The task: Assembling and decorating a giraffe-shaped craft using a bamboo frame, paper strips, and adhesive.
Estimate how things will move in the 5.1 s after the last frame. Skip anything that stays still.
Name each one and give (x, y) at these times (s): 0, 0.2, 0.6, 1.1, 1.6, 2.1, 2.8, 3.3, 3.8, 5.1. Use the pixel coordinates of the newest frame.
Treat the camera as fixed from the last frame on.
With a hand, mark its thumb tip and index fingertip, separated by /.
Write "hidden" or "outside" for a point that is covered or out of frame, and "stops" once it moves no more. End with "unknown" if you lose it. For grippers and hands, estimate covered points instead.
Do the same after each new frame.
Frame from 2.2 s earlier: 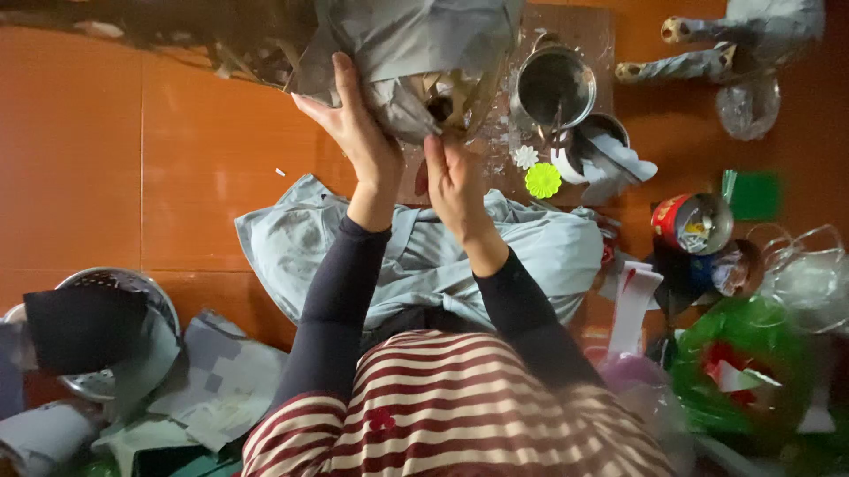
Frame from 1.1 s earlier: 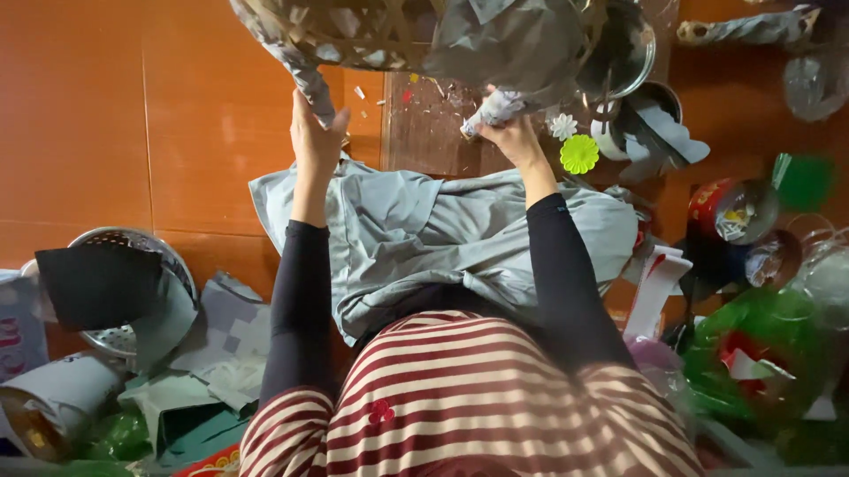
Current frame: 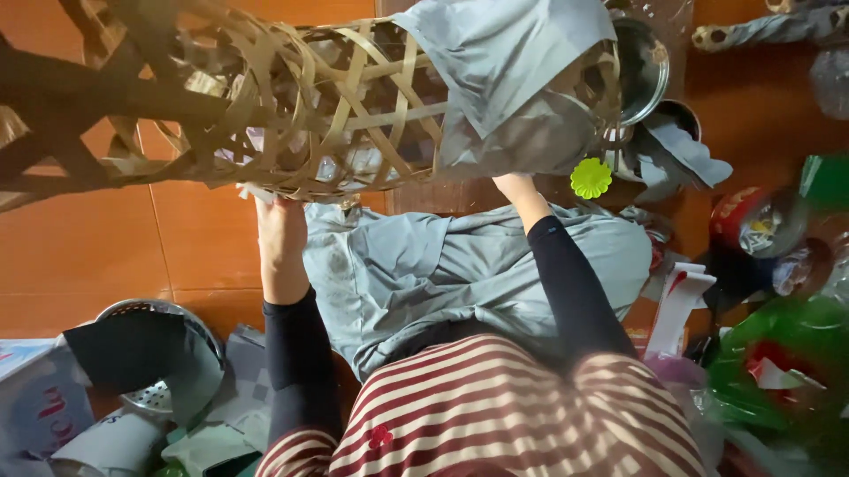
bamboo giraffe frame partly covered in grey paper: (411, 106) (409, 114) (404, 126) (393, 128) (409, 338) (421, 446) (405, 192) (417, 129) (412, 123) (403, 98)
left hand: (279, 205)/(276, 155) (285, 212)/(282, 162) (297, 218)/(305, 199) (290, 194)/(296, 174) (311, 305)/(313, 283) (343, 421)/(341, 395) (300, 233)/(292, 202) (298, 191)/(316, 176) (281, 224)/(290, 193) (304, 182)/(260, 143)
right hand: (487, 156)/(502, 129) (503, 141)/(525, 103) (519, 67)/(535, 29) (556, 18)/outside (428, 255)/(394, 211) (460, 471)/(416, 349) (612, 130)/(597, 100) (490, 191)/(499, 160) (486, 157)/(490, 141) (482, 175)/(482, 163)

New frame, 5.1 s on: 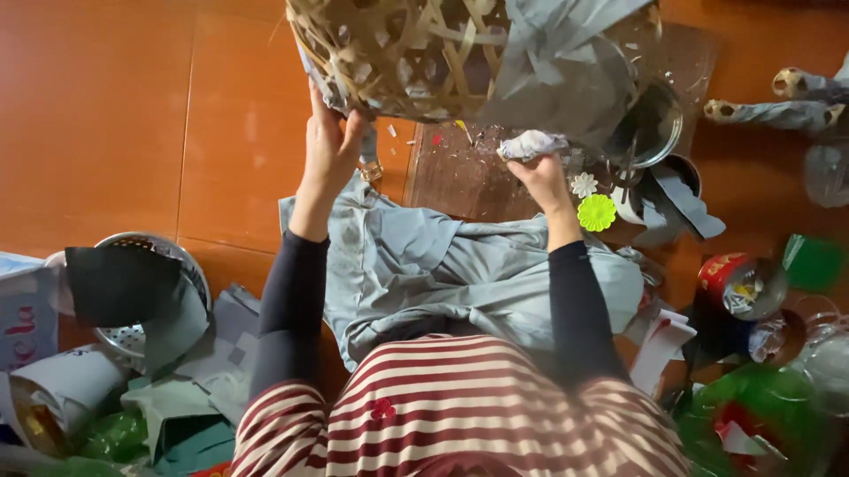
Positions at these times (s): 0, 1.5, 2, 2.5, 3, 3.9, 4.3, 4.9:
bamboo giraffe frame partly covered in grey paper: (464, 64) (484, 81) (476, 81) (482, 69) (485, 72) (497, 104) (495, 89) (484, 66)
left hand: (363, 113)/(330, 68) (341, 25)/outside (341, 86)/(342, 63) (397, 159)/(390, 154) (402, 158)/(388, 148) (479, 196)/(460, 158) (495, 218)/(494, 198) (492, 207)/(493, 190)
right hand: (514, 160)/(515, 149) (534, 163)/(542, 151) (529, 172)/(535, 155) (517, 156)/(524, 151) (520, 164)/(541, 150) (521, 77)/(509, 91) (508, 87)/(504, 99) (504, 80)/(499, 89)

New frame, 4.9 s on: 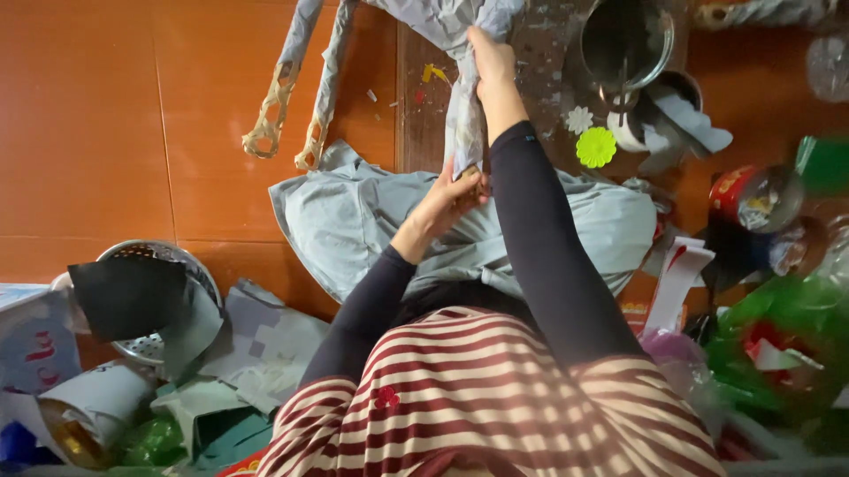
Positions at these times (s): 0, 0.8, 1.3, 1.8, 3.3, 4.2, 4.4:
bamboo giraffe frame partly covered in grey paper: (444, 21) outside (461, 31) (456, 43) (586, 81) (550, 93) (524, 101)
left hand: (474, 178)/(473, 159) (319, 85)/(298, 49) (354, 122)/(346, 109) (355, 123)/(345, 104) (461, 155)/(454, 131) (463, 97)/(452, 63) (439, 84)/(434, 68)
right hand: (471, 33)/(469, 44) (481, 120)/(490, 88) (503, 111)/(511, 96) (507, 106)/(515, 89) (536, 131)/(572, 99) (533, 111)/(547, 99) (532, 113)/(541, 105)

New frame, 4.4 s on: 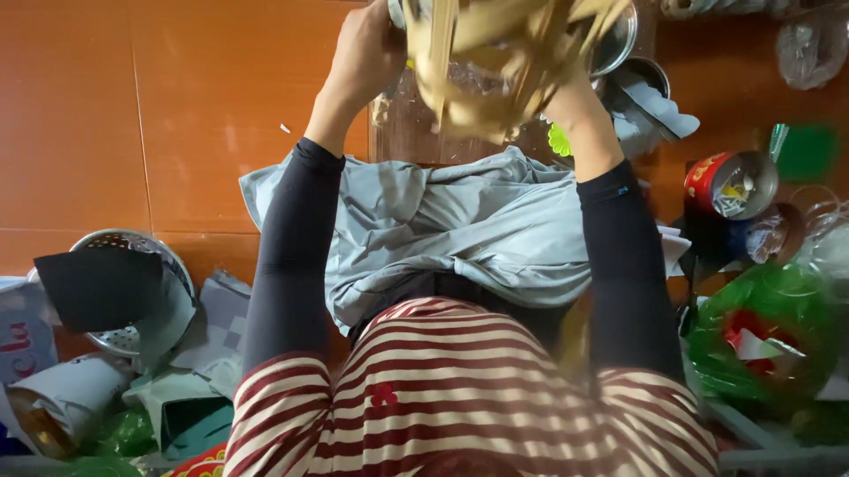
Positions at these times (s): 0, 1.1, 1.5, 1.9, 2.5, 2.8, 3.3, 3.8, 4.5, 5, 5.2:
bamboo giraffe frame partly covered in grey paper: (497, 53) (527, 55) (527, 49) (524, 48) (508, 6) outside outside (525, 12) (528, 13) outside outside
left hand: (412, 34)/(407, 15) (428, 59)/(428, 30) (429, 57)/(429, 15) (422, 87)/(416, 36) (424, 62)/(401, 4) (421, 43)/outside outside outside (417, 87)/(403, 45) (246, 75)/(239, 60) (212, 96)/(202, 73)
right hand: (506, 68)/(515, 61) (531, 93)/(539, 76) (522, 99)/(535, 69) (501, 88)/(508, 60) (482, 104)/(497, 80) (476, 66)/(477, 34) (500, 49)/(517, 8) (536, 41)/(555, 5) (498, 90)/(499, 79) (340, 69)/(335, 36) (305, 78)/(295, 50)

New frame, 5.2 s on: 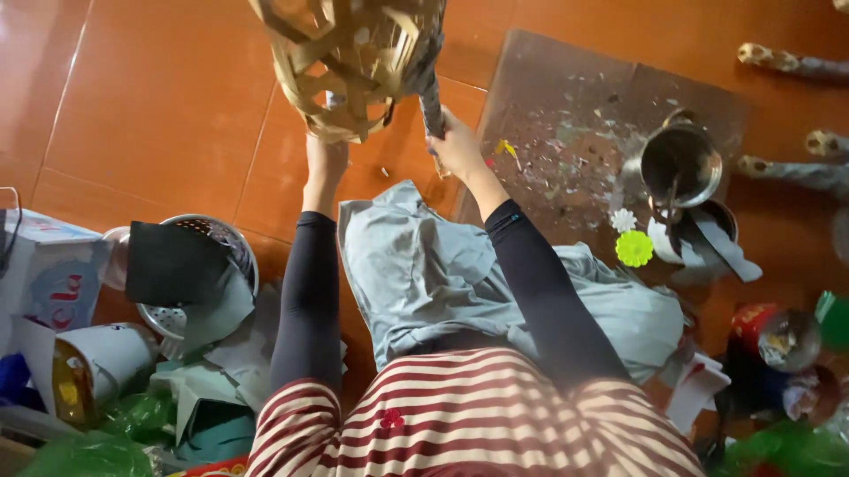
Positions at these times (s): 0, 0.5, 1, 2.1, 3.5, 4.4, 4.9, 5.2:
bamboo giraffe frame partly covered in grey paper: (365, 53) (366, 63) (330, 36) (476, 36) (448, 41) stops
left hand: (341, 129)/(340, 110) (351, 135)/(334, 115) (403, 103)/(361, 71) (347, 46)/(350, 46) (479, 252)/(482, 252) (583, 388)/(615, 387) (584, 385)/(611, 386) (587, 382)/(615, 386)
right hand: (426, 136)/(426, 113) (432, 159)/(439, 125) (490, 246)/(488, 240) (505, 172)/(531, 140) (493, 246)/(484, 249) (671, 380)/(670, 379) (673, 427)/(687, 427) (643, 413)/(654, 416)

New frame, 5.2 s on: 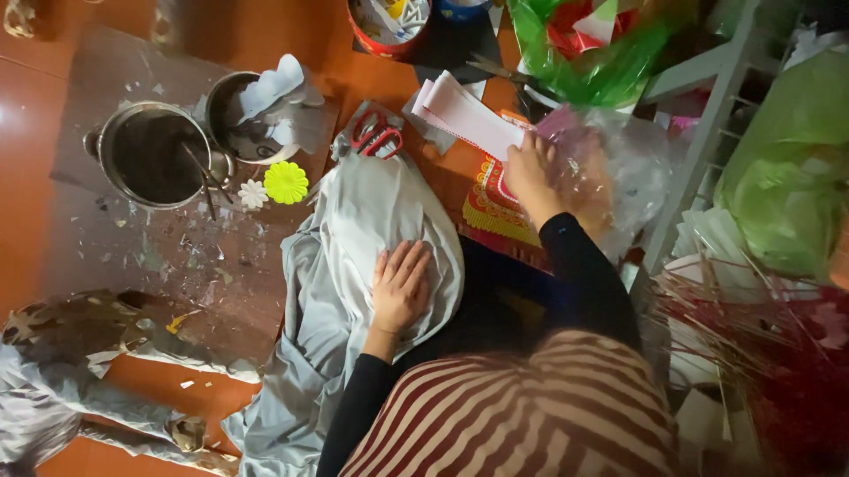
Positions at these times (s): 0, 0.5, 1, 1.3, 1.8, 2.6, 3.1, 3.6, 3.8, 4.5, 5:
long pale pink paper strip: (472, 119) (472, 119) (445, 90) (439, 99) (265, 261) (400, 262) (413, 287) (394, 285) (384, 292) (393, 287) (397, 274)
clear and pink plastic bag: (604, 179) (626, 182) (607, 189) (607, 189) (607, 189) (607, 189) (628, 187) (619, 149) stops
red tin can of paper scraps: (390, 21) (390, 21) (390, 21) (390, 21) (390, 21) (390, 21) (390, 21) outside outside outside outside
black paper piece: (448, 50) (448, 50) (448, 50) (448, 50) (448, 50) (448, 50) (448, 50) (448, 50) (448, 50) outside (299, 15)
left hand: (422, 276)/(428, 251) (420, 274)/(426, 249) (417, 275)/(422, 248) (447, 279)/(444, 250) (287, 280)/(277, 259) (319, 384)/(314, 344) (323, 350)/(317, 317) (266, 343)/(267, 345) (260, 339)/(262, 342) (259, 337)/(262, 340) (271, 319)/(271, 317)
right hand: (504, 158)/(510, 143) (529, 163)/(543, 148) (438, 85)/(455, 59) (441, 89)/(454, 85) (311, 286)/(317, 267) (520, 98)/(520, 58) (568, 120)/(591, 86) outside outside (446, 10)/(451, 3) (364, 77)/(357, 65)

